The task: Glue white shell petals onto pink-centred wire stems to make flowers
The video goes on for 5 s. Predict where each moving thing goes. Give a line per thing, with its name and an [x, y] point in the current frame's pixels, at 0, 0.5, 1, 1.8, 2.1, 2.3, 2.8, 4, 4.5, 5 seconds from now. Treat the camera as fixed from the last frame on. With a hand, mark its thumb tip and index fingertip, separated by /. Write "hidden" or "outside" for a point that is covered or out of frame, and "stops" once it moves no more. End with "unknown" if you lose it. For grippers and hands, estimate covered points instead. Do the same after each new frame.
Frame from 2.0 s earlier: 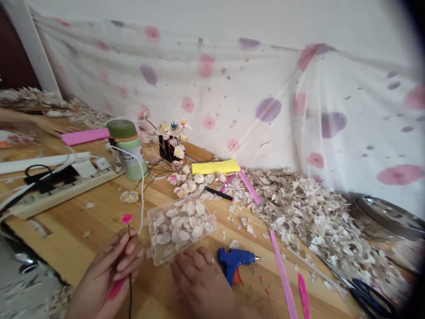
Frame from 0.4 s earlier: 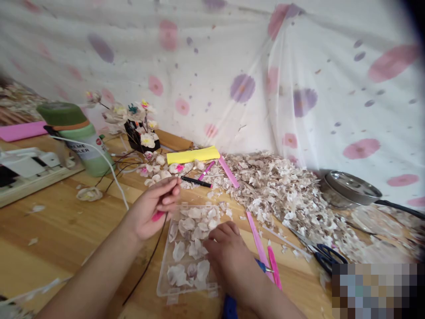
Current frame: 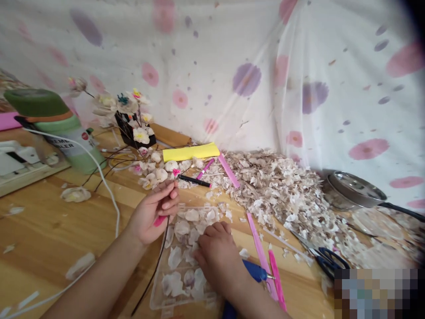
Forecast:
wire stem with pink centre: [171, 202] [171, 203] [198, 238] [207, 234] [206, 235] [205, 233] [205, 230] [206, 233] [206, 234] [198, 231]
left hand: [175, 188]/[175, 186] [177, 194]/[177, 190] [201, 234]/[200, 236] [222, 243]/[217, 240] [222, 240]/[210, 247] [219, 235]/[207, 246] [219, 229]/[209, 240] [215, 227]/[209, 240] [214, 231]/[209, 241] [210, 238]/[200, 232]
right hand: [195, 253]/[200, 254] [203, 245]/[204, 244] [213, 249]/[218, 250] [215, 257]/[208, 255] [215, 247]/[216, 248] [216, 244]/[217, 247] [217, 239]/[220, 240] [222, 249]/[225, 246] [227, 235]/[222, 237] [219, 236]/[221, 240]

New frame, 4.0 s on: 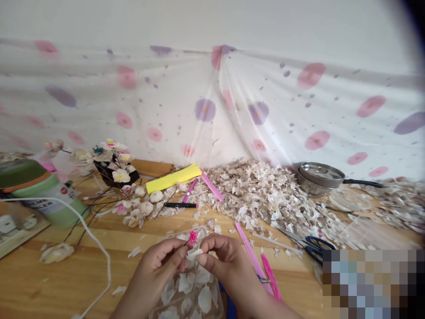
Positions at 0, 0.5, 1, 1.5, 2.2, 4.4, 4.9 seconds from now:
wire stem with pink centre: [185, 252] [187, 253] [179, 252] [170, 251] [164, 269] [247, 230] [256, 296]
blue hot glue gun: [232, 297] [232, 297] [232, 297] [238, 291] [241, 304] hidden hidden
white shell petal: [195, 253] [198, 248] [195, 251] [180, 232] [173, 242] [267, 240] outside
left hand: [192, 244]/[190, 258] [191, 248]/[192, 259] [189, 255]/[184, 253] [181, 236]/[179, 240] [174, 250]/[172, 251] [266, 239]/[260, 244] [274, 318]/outside
right hand: [193, 260]/[200, 259] [197, 248]/[200, 251] [194, 251]/[199, 255] outside/[238, 308] outside/[250, 309] unknown

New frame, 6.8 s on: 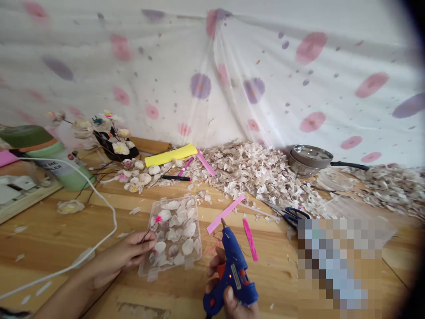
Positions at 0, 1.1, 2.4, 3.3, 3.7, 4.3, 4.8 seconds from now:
wire stem with pink centre: [145, 237] [163, 239] [163, 246] [162, 254] stops
blue hot glue gun: [235, 266] [191, 271] [201, 269] [194, 276] [197, 273] [195, 278] [204, 274]
clear plastic box of petals: [173, 233] [185, 219] stops
white shell petal: [159, 247] hidden hidden [171, 264] [170, 263] [169, 266] [168, 267]
left hand: [161, 238]/[154, 249] [176, 237]/[172, 251] [175, 239]/[174, 252] [172, 252]/[170, 261] [170, 255]/[169, 263] stops
right hand: [226, 293]/[216, 256] [178, 313]/[176, 298] [185, 306]/[187, 295] outside/[184, 306] [188, 315]/[188, 313] outside/[184, 317] [192, 318]/[193, 292]

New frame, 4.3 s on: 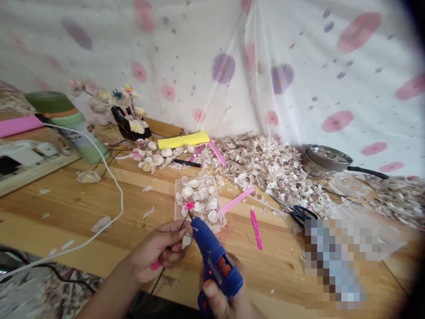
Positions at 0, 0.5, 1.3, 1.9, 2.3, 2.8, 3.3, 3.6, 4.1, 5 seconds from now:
blue hot glue gun: [213, 255] [217, 253] [216, 255] [218, 255] [217, 255] [221, 252] [224, 254] [225, 247] [225, 243] [229, 246]
white shell petal: [186, 241] [186, 242] [188, 243] [189, 244] [189, 242] [191, 243] [191, 242] [191, 241] [192, 239] [189, 225]
left hand: [188, 232]/[186, 237] [187, 234]/[187, 240] [191, 235]/[186, 242] [191, 236]/[186, 242] [191, 233]/[188, 241] [194, 233]/[187, 243] [193, 234]/[190, 240] [192, 234]/[188, 240] [193, 233]/[190, 241] [190, 220]/[182, 227]
right hand: [207, 289]/[200, 287] [206, 289]/[205, 267] [209, 292]/[202, 277] [207, 293]/[207, 269] [207, 294]/[208, 266] [213, 289]/[209, 261] [213, 288]/[211, 267] [224, 270]/[210, 269] [233, 256]/[209, 274] [217, 259]/[223, 264]

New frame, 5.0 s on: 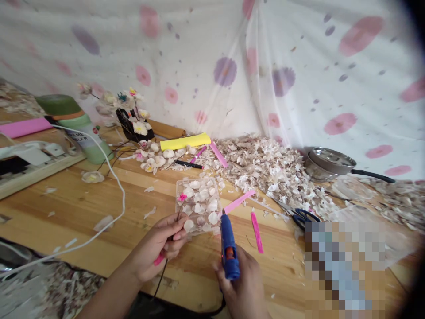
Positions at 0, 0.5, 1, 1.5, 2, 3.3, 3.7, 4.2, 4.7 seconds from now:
wire stem with pink centre: [176, 225] [181, 225] [201, 228] [207, 236] [209, 246] [194, 232] [189, 231] [183, 227] [178, 231]
blue hot glue gun: [228, 248] [237, 250] [230, 246] [230, 246] [230, 246] [230, 246] [230, 246] [240, 253] [242, 259]
white shell petal: [189, 226] [200, 228] [218, 236] [218, 252] [219, 274] [214, 233] [210, 231] [200, 227] [195, 234]
left hand: [189, 221]/[181, 228] [197, 222]/[189, 231] [216, 230]/[208, 242] [223, 236]/[220, 244] [219, 256]/[208, 265] [211, 230]/[202, 239] [206, 226]/[198, 235] [196, 224]/[190, 231] [191, 230]/[185, 235]
right hand: [216, 261]/[222, 266] [225, 279]/[242, 266] [220, 248]/[220, 245] [217, 223]/[221, 220] [215, 229]/[218, 228] [237, 248]/[230, 266] [232, 242]/[231, 255] [220, 276]/[233, 262] [236, 294]/[252, 262]

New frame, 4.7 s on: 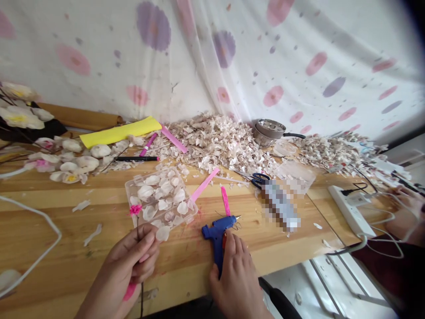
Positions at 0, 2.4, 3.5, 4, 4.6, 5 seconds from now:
wire stem with pink centre: [138, 241] [148, 241] [149, 245] [148, 245] [128, 242] [139, 244]
blue hot glue gun: [218, 233] hidden hidden hidden [208, 230] [206, 229]
white shell petal: [163, 234] hidden hidden hidden [154, 233] [166, 234]
left hand: [156, 233]/[151, 240] [161, 235]/[162, 247] [164, 236]/[163, 251] [164, 236]/[161, 252] [147, 230]/[144, 245] [157, 234]/[155, 247]

